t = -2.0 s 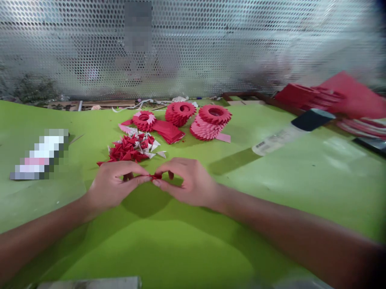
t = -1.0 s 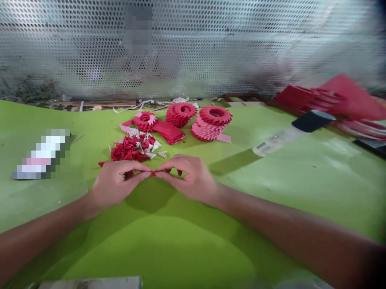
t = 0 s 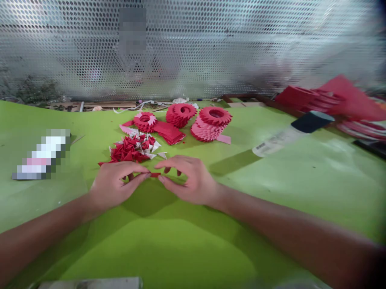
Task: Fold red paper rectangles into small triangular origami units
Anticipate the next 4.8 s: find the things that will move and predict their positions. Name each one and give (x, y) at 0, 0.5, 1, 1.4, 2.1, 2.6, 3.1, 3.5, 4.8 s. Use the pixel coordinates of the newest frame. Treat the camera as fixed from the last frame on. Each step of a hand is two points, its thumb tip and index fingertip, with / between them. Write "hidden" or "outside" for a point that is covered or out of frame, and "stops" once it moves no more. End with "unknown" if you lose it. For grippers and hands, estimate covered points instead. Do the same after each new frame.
left hand: (148, 172)/(151, 175) (146, 172)/(149, 175) (145, 171)/(149, 176) (145, 173)/(151, 178) (145, 169)/(147, 173) (149, 174)/(150, 176) (149, 177)/(152, 183) (149, 174)/(152, 178) (151, 176)/(148, 182)
right hand: (160, 175)/(155, 171) (164, 175)/(155, 176) (165, 175)/(155, 175) (163, 178)/(149, 175) (162, 171)/(159, 165) (157, 174)/(156, 176) (156, 174)/(155, 175) (161, 168)/(153, 171) (160, 178)/(152, 170)

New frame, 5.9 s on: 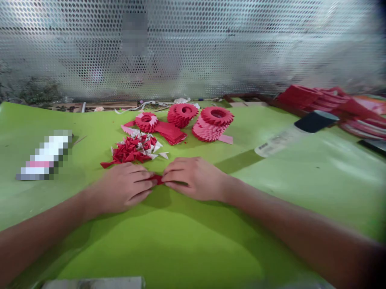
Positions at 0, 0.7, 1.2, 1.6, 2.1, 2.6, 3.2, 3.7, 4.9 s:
small red origami paper: (157, 179) (159, 179) (157, 179) (157, 179) (156, 178) (155, 170) (159, 180) (156, 185) (154, 188)
left hand: (150, 189)/(155, 185) (153, 193)/(160, 182) (154, 196)/(159, 185) (155, 194)/(161, 187) (155, 192)/(158, 188) (149, 184)/(142, 192) (157, 181)/(153, 195) (156, 180)/(151, 194) (152, 178)/(147, 192)
right hand: (167, 183)/(161, 183) (162, 175)/(167, 175) (162, 175)/(167, 174) (162, 174)/(166, 174) (164, 171)/(160, 168) (162, 173)/(165, 173) (158, 175)/(159, 178) (165, 185)/(158, 188) (153, 184)/(161, 191)

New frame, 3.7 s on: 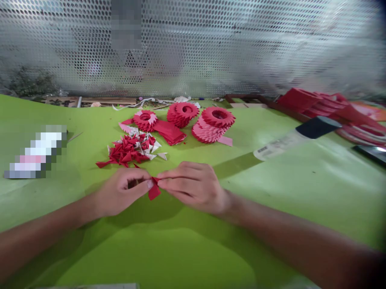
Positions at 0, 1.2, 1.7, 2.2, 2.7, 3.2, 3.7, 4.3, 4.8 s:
small red origami paper: (154, 188) (151, 191) (152, 194) (148, 179) (152, 175) (150, 183) (149, 181) (151, 175) (156, 173)
left hand: (154, 182)/(148, 196) (150, 180)/(144, 195) (151, 183)/(143, 198) (143, 171)/(139, 186) (152, 176)/(148, 185) (149, 183)/(151, 186) (148, 182)/(150, 184) (149, 179)/(151, 178) (154, 176)/(147, 193)
right hand: (163, 188)/(156, 190) (150, 187)/(159, 193) (150, 191)/(161, 198) (159, 182)/(163, 189) (159, 187)/(159, 187) (158, 196)/(154, 192) (158, 192)/(155, 191) (156, 177)/(156, 170) (153, 182)/(152, 169)

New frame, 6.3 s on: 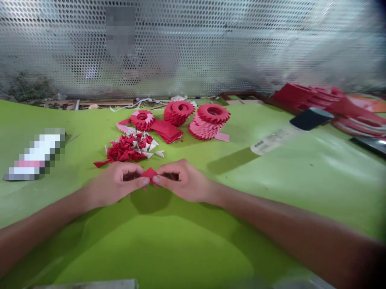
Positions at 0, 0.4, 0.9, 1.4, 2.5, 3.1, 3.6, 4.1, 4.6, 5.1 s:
small red origami paper: (150, 175) (154, 183) (154, 181) (154, 181) (157, 189) (151, 184) stops
left hand: (152, 180)/(144, 188) (154, 184)/(146, 191) (151, 181)/(145, 191) (151, 180)/(144, 186) (147, 187)/(150, 185) (147, 181)/(145, 179) (144, 179)/(138, 187) (144, 179)/(139, 190) stops
right hand: (150, 182)/(158, 190) (147, 178)/(154, 186) (151, 177)/(157, 184) (151, 176)/(156, 184) (150, 180)/(154, 189) (153, 190)/(158, 198) (155, 171)/(157, 190) (154, 173)/(159, 191) (153, 175)/(158, 193) (151, 176)/(158, 188)

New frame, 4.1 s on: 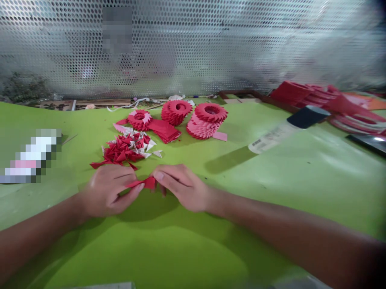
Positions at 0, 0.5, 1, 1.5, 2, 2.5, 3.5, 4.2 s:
left hand: (141, 180)/(136, 191) (141, 180)/(136, 190) (143, 182)/(138, 192) (140, 179)/(137, 190) (143, 178)/(145, 177) (142, 183)/(149, 187) (144, 180)/(142, 189) (147, 176)/(143, 184)
right hand: (151, 173)/(156, 191) (150, 176)/(155, 193) (147, 176)/(155, 189) (147, 178)/(150, 189) (149, 176)/(155, 186) (149, 177)/(151, 183) (147, 182)/(148, 184) (151, 174)/(155, 183)

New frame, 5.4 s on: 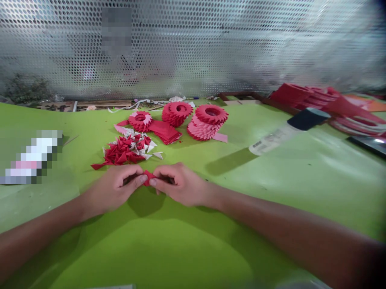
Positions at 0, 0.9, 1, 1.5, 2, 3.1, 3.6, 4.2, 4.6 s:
left hand: (148, 176)/(142, 187) (148, 179)/(138, 190) (148, 180)/(137, 191) (145, 179)/(135, 191) (146, 182)/(142, 184) (142, 182)/(146, 185) (150, 178)/(143, 176) (145, 175)/(146, 177) (149, 179)/(144, 189)
right hand: (149, 182)/(158, 190) (148, 183)/(154, 190) (148, 183)/(154, 190) (148, 183)/(149, 187) (149, 182)/(150, 185) (148, 180)/(150, 184) (147, 188)/(151, 188) (151, 178)/(158, 188) (150, 182)/(156, 190)

